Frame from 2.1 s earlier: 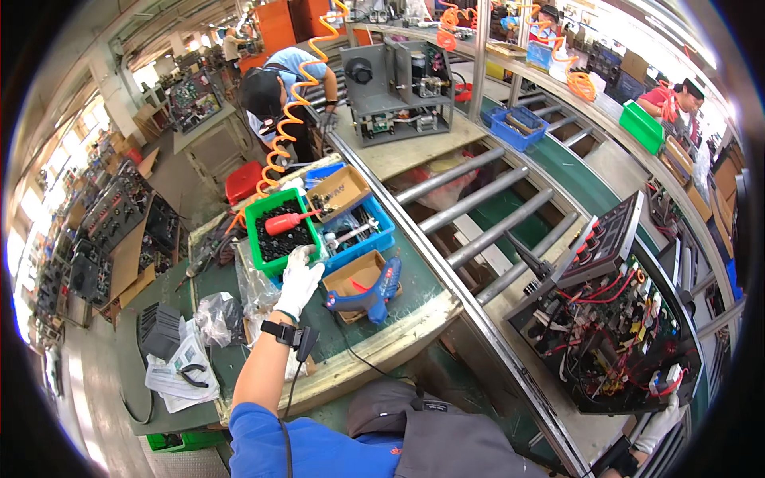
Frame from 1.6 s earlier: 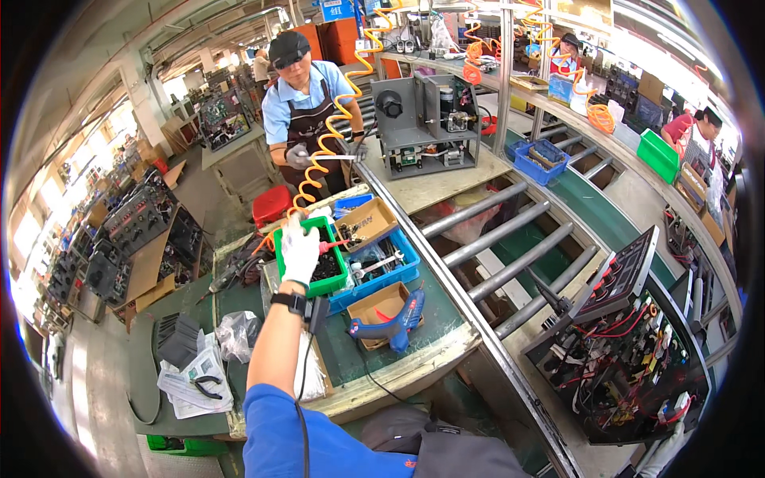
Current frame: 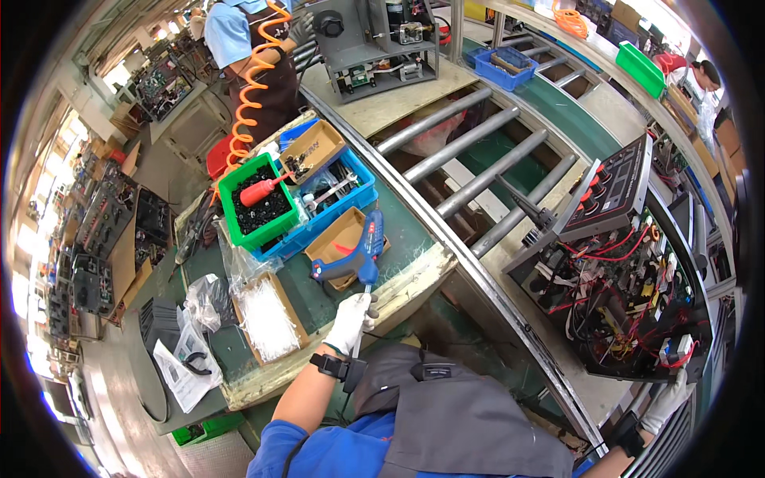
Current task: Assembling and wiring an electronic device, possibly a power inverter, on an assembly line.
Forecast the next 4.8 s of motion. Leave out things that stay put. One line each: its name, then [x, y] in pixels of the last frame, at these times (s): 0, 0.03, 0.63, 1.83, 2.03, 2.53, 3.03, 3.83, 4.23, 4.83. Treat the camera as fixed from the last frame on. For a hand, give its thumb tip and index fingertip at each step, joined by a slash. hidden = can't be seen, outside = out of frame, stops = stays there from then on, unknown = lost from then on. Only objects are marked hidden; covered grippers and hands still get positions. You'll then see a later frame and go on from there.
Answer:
blue hot glue gun: [362, 253] [362, 253] [362, 253] [362, 253] [362, 253] [362, 253] [362, 253] [354, 248] [347, 239] [321, 254]
translucent glue stick: [362, 320] [362, 320] [364, 304] [371, 320] [375, 313] [378, 315] [382, 316] [380, 310] [384, 304] [357, 328]
small cardboard tray: [343, 245] [343, 245] [343, 245] [343, 245] [343, 245] [343, 245] [343, 245] [355, 240] [416, 195] [437, 206]
left hand: [368, 298]/[374, 301] [368, 297]/[374, 300] [372, 294]/[366, 290] [369, 289]/[375, 288] [371, 282]/[376, 291] [377, 260]/[378, 272] [373, 288]/[374, 283] [341, 283]/[335, 258] [340, 279]/[326, 248] [316, 299]/[301, 274]
right hand: [678, 374]/[681, 363] [678, 374]/[682, 363] [684, 372]/[680, 363] [671, 370]/[682, 361] [674, 367]/[692, 351] [651, 395]/[673, 404] [420, 321]/[424, 310] [370, 316]/[362, 320] [373, 317]/[362, 320] [415, 246]/[419, 244]

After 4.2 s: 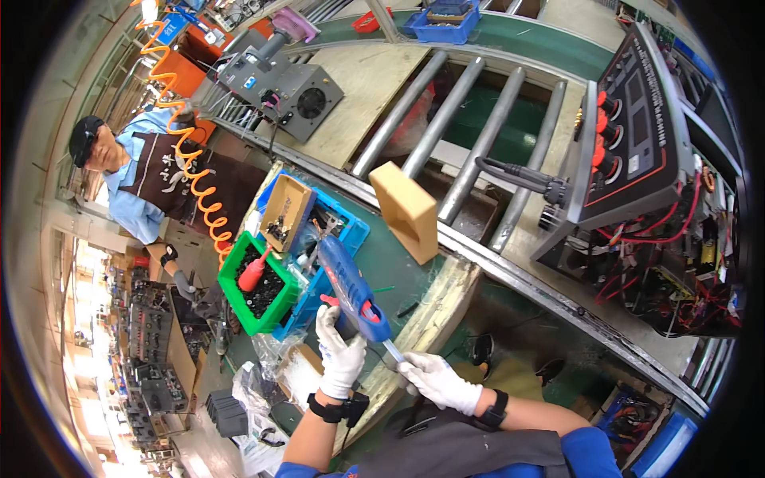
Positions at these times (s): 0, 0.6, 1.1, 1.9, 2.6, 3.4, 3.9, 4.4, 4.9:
blue hot glue gun: [350, 292] [333, 316] [379, 288] hidden hidden hidden hidden hidden hidden
translucent glue stick: [402, 360] [387, 383] [340, 350] hidden hidden hidden hidden hidden [380, 381]
small cardboard tray: [405, 213] [433, 216] [384, 280] stops
left hand: [360, 333]/[334, 309] [343, 361]/[321, 341] [340, 306]/[351, 287] [492, 254]/[490, 183] [548, 239]/[514, 171] [618, 339]/[616, 318] [644, 362]/[649, 345] [646, 364]/[653, 350] unknown
right hand: [401, 368]/[393, 371] [426, 268]/[429, 265] [475, 334]/[473, 319] [698, 374]/[718, 350] unknown

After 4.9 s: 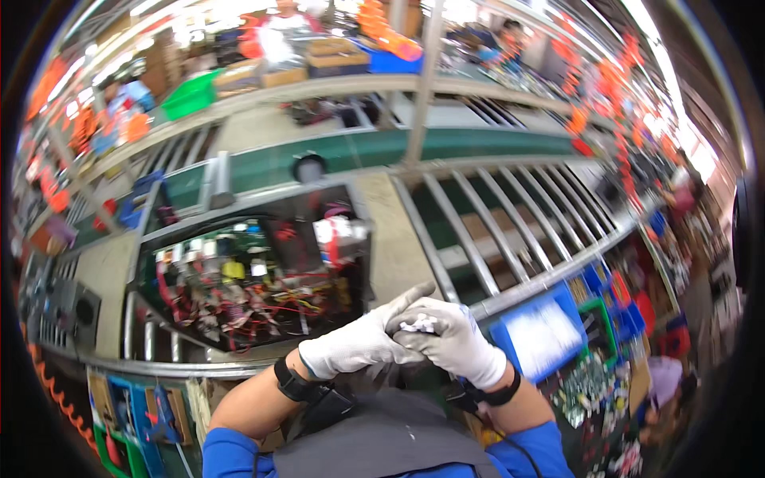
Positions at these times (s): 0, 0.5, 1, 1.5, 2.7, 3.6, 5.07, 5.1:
bunch of white zip ties: [417, 325] [314, 344] [289, 327] [276, 272] [276, 251] [269, 237] [269, 274] [268, 271]
white zip tie: hidden [359, 303] [337, 296] [319, 202] [303, 201] [290, 202] [287, 241] [288, 240]
left hand: [420, 353]/[429, 301] [321, 349]/[327, 340] [320, 323]/[322, 295] [284, 259]/[279, 233] [285, 233]/[277, 227] [273, 220]/[264, 218] [287, 267]/[265, 247] [289, 266]/[267, 246]
right hand: [401, 345]/[397, 325] [398, 278]/[393, 271] [373, 288]/[361, 272] [350, 201]/[349, 191] [321, 211]/[331, 203] [313, 192]/[302, 185] [304, 218]/[304, 213] [303, 218]/[303, 213]

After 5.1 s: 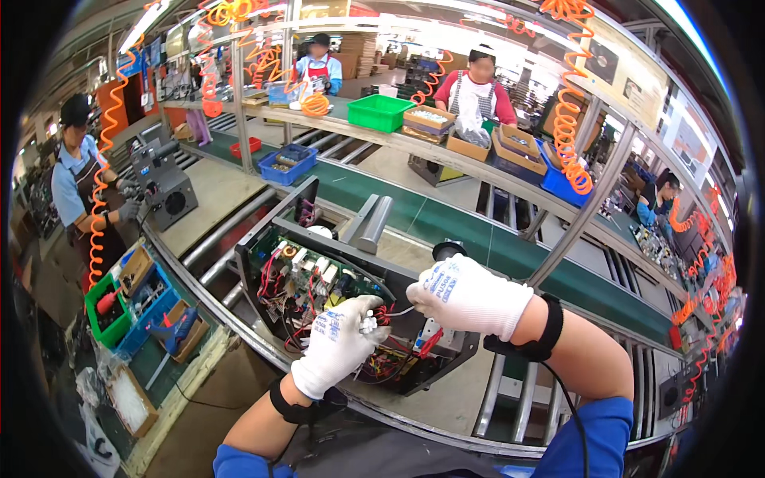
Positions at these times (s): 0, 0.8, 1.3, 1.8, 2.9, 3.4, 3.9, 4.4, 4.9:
bunch of white zip ties: [367, 323] [385, 316] [371, 316] [379, 326] [391, 301] [393, 301] [397, 297] [362, 404] [293, 357]
white zip tie: [400, 312] [411, 304] [408, 306] [408, 298] [417, 297] [423, 293] [408, 301] [410, 322] [410, 322]
left hand: [387, 331]/[380, 302] [409, 307]/[403, 313] [401, 320]/[388, 301] [397, 326]/[393, 320] [411, 301]/[411, 266] [415, 302]/[414, 285] [398, 297]/[402, 279] [361, 405]/[381, 396] [298, 353]/[313, 348]
right hand: [425, 305]/[427, 300] [422, 317]/[423, 304] [420, 315]/[427, 302] [416, 305]/[422, 297] [430, 309]/[431, 300] [427, 318]/[426, 317] [395, 323]/[389, 317] [364, 412]/[368, 396] [381, 380]/[381, 370]

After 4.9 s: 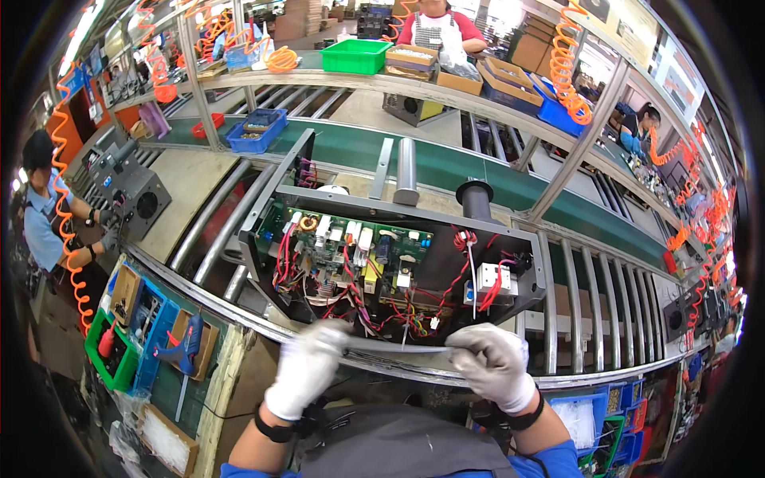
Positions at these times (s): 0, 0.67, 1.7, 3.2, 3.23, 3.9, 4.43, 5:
bunch of white zip ties: [335, 347] [350, 301] [373, 311] [416, 321] [412, 308] [415, 280] [419, 270] [413, 284]
white zip tie: [404, 348] [438, 232] [430, 261] [431, 255] [431, 255] [435, 248] [444, 258] [452, 302]
left hand: [341, 341]/[354, 330] [350, 310]/[359, 295] [459, 291]/[458, 280] [430, 294]/[429, 272] [428, 288]/[429, 268] [432, 281]/[429, 269] [433, 268]/[421, 256] [435, 267]/[429, 288]
right hand: [453, 349]/[453, 339] [455, 277]/[457, 273] [438, 258]/[448, 253] [439, 258]/[432, 247] [440, 260]/[434, 248] [451, 260]/[450, 247] [446, 288]/[444, 277] [477, 297]/[466, 294]

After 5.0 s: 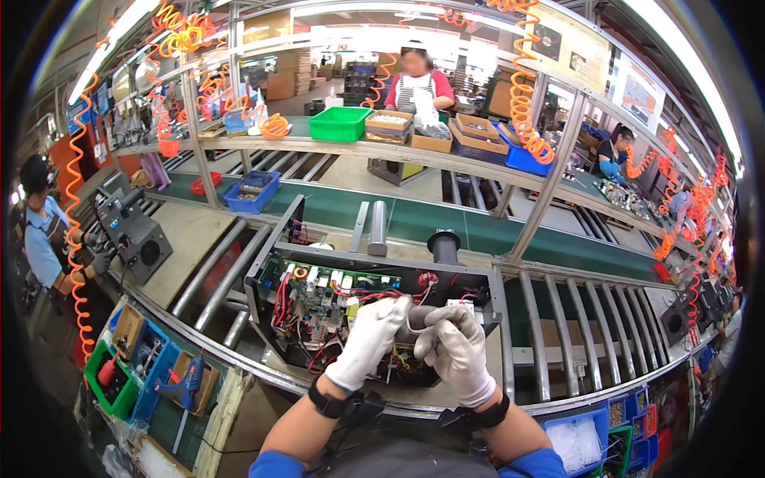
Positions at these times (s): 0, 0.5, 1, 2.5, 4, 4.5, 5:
bunch of white zip ties: [388, 320] [380, 384] [269, 394] [264, 330] [268, 338] [268, 342] [275, 339]
white zip tie: hidden hidden [292, 390] [288, 341] [293, 334] [291, 336] [282, 344]
left hand: [406, 304]/[403, 323] [386, 382]/[389, 377] [274, 389]/[283, 385] [277, 325]/[280, 322] [285, 334]/[287, 327] [282, 338]/[282, 336] [289, 333]/[286, 313]
right hand: [440, 325]/[431, 323] [391, 398]/[388, 366] [314, 390]/[308, 379] [285, 322]/[290, 323] [303, 337]/[300, 329] [299, 337]/[297, 329] [277, 374]/[273, 361]

